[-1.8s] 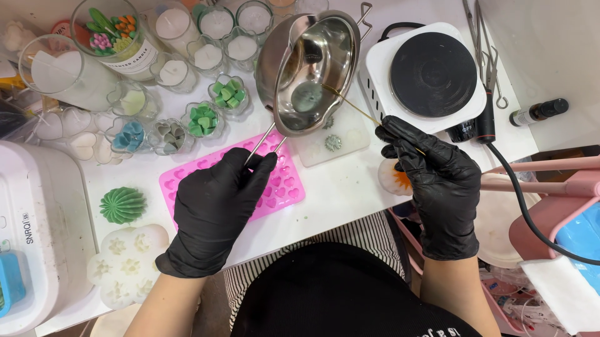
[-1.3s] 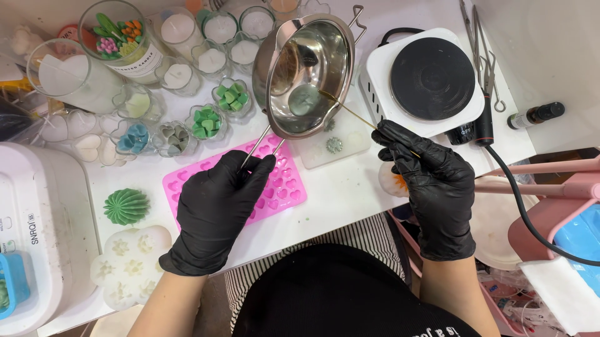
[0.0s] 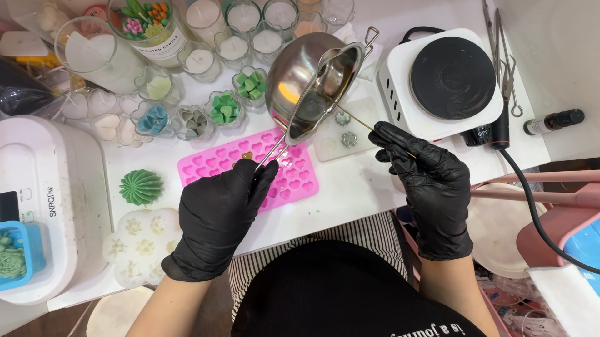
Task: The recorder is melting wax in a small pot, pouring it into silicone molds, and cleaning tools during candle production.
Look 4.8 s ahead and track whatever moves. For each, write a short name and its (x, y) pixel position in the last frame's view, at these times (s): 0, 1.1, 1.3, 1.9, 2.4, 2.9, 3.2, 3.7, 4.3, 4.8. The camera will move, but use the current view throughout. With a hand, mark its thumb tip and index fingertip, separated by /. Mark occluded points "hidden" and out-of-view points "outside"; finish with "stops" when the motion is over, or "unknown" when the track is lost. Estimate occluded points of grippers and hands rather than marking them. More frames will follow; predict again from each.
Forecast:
stainless steel melting pot: (314, 82) (315, 81) (315, 81) (305, 79) (302, 73) (312, 76) (352, 82) (366, 92) (373, 91) (379, 91)
long gold spoon: (364, 124) (364, 123) (363, 123) (363, 122) (366, 121) (377, 118) (408, 124) (416, 144) (421, 145) (416, 147)
left hand: (271, 171)/(254, 176) (272, 168)/(252, 178) (271, 169)/(251, 178) (266, 167)/(248, 169) (262, 162)/(243, 166) (270, 163)/(251, 167) (300, 165)/(278, 172) (309, 173)/(290, 176) (311, 174)/(289, 182) (311, 176)/(292, 181)
right hand: (388, 158)/(389, 127) (388, 153)/(389, 126) (388, 154)/(389, 126) (387, 154)/(387, 125) (391, 151)/(392, 123) (405, 149)/(406, 123) (437, 151)/(442, 130) (444, 173)/(450, 153) (448, 175)/(455, 155) (435, 178)/(445, 155)

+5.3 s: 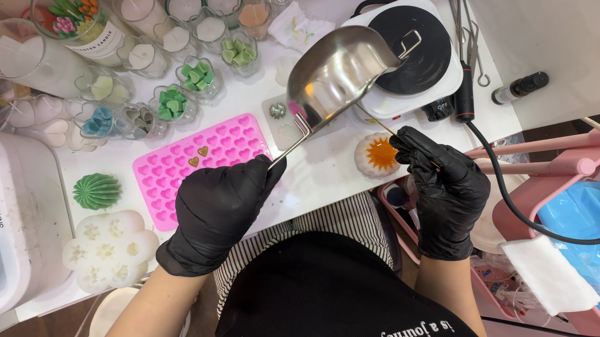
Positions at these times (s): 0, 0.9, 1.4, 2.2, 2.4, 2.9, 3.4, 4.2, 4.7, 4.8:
stainless steel melting pot: (340, 75) (346, 81) (349, 81) (351, 80) (350, 79) (353, 79) (356, 78) (356, 72) stops
long gold spoon: (386, 128) (385, 133) (389, 134) (403, 114) (403, 113) (410, 97) (414, 99) (413, 91) (417, 114) (415, 113)
left hand: (275, 167)/(257, 173) (274, 169)/(260, 166) (273, 170)/(259, 165) (272, 169)/(257, 165) (270, 167)/(256, 166) (272, 168)/(258, 165) (272, 167)/(260, 161) (268, 168)/(257, 154) stops
right hand: (406, 160)/(416, 134) (402, 155)/(409, 134) (405, 153)/(411, 130) (426, 122)/(421, 106) (436, 120)/(423, 105) (439, 104)/(428, 90) (450, 103)/(433, 95) (443, 94)/(430, 83) (460, 107)/(445, 104) (455, 107)/(441, 105)

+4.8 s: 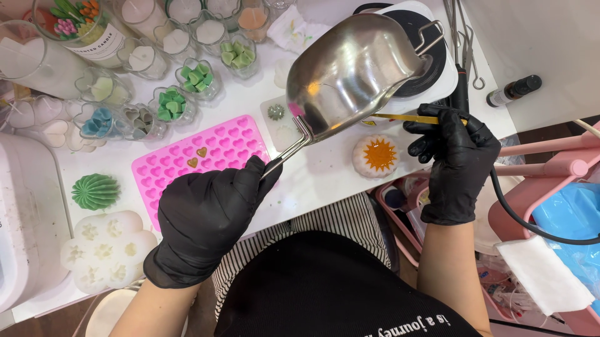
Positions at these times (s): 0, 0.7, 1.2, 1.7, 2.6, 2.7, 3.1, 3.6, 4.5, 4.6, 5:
stainless steel melting pot: (353, 74) (359, 70) (337, 49) (449, 55) (470, 47) (470, 47) (471, 63) stops
long gold spoon: (411, 118) (407, 115) (413, 120) outside outside outside (587, 69) (590, 77) outside outside outside
stained white tissue: (296, 31) (296, 31) (296, 31) (296, 31) (296, 31) (296, 31) (296, 31) (366, 20) outside outside outside
left hand: (267, 170)/(255, 154) (269, 168)/(257, 157) (275, 164)/(255, 165) (358, 143)/(358, 163) (394, 135)/(395, 149) (404, 128)/(405, 143) (356, 108)/(348, 89) (331, 33)/(341, 5) outside outside (451, 45)/(463, 30)
right hand: (448, 113)/(435, 111) (445, 110)/(426, 108) (485, 124)/(458, 119) outside outside outside outside outside outside/(585, 143) outside/(592, 142) outside

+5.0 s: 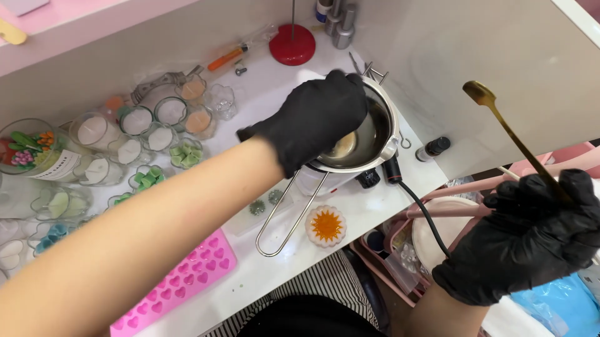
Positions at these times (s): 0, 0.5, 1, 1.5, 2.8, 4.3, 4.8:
long gold spoon: (516, 140) (473, 143) (464, 131) (458, 124) (365, 138) stops
stained white tissue: (314, 79) (362, 133) (379, 135) (360, 88) outside hidden hidden
flower-shaped glass cup: (122, 201) (122, 201) (122, 201) (122, 201) (122, 201) (368, 111) (370, 100)
green wax chunks: (122, 200) (122, 200) (122, 200) (122, 200) (122, 200) (369, 110) (335, 139)
left hand: (337, 113)/(342, 102) (346, 136)/(356, 129) (375, 144)/(377, 135) (338, 69)/(349, 77) outside/(8, 323) unknown
right hand: (548, 206)/(550, 187) (502, 192)/(493, 173) (473, 179)/(464, 167) (495, 169)/(491, 142) outside/(209, 322) (377, 113)/(352, 89) (367, 114)/(350, 93)

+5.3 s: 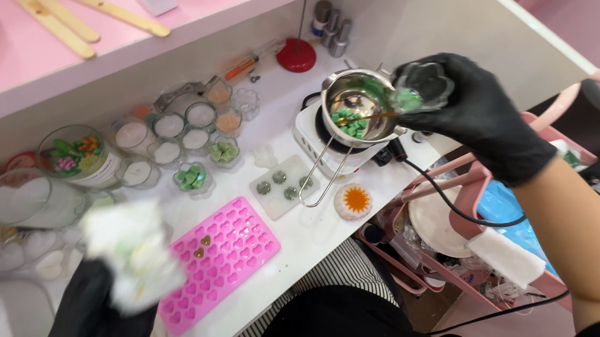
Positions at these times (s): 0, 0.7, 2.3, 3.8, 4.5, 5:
flower-shaped glass cup: (420, 88) (450, 110) (149, 220) stops
translucent rectangular silicone mold: (284, 186) (284, 186) (284, 186) (268, 191) (267, 193) (269, 196)
right hand: (402, 128)/(403, 80) (422, 135)/(457, 81) unknown

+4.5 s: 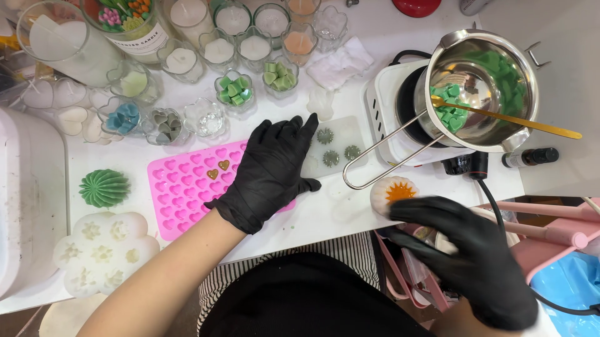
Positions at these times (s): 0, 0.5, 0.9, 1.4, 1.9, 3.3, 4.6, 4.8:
translucent rectangular silicone mold: (329, 147) (330, 150) (331, 147) (324, 145) (267, 163) (72, 294) (103, 276) (101, 273)
left hand: (317, 187)/(311, 116) (317, 186)/(313, 114) (316, 185)/(312, 111) (308, 184)/(301, 112) (245, 215)/(204, 146) outside outside outside
right hand: (404, 235)/(402, 203) (358, 159)/(335, 114) (359, 161)/(331, 107) (353, 164)/(325, 105) (282, 195)/(233, 129) (17, 318)/outside (68, 260)/(103, 255) (85, 258)/(108, 256)

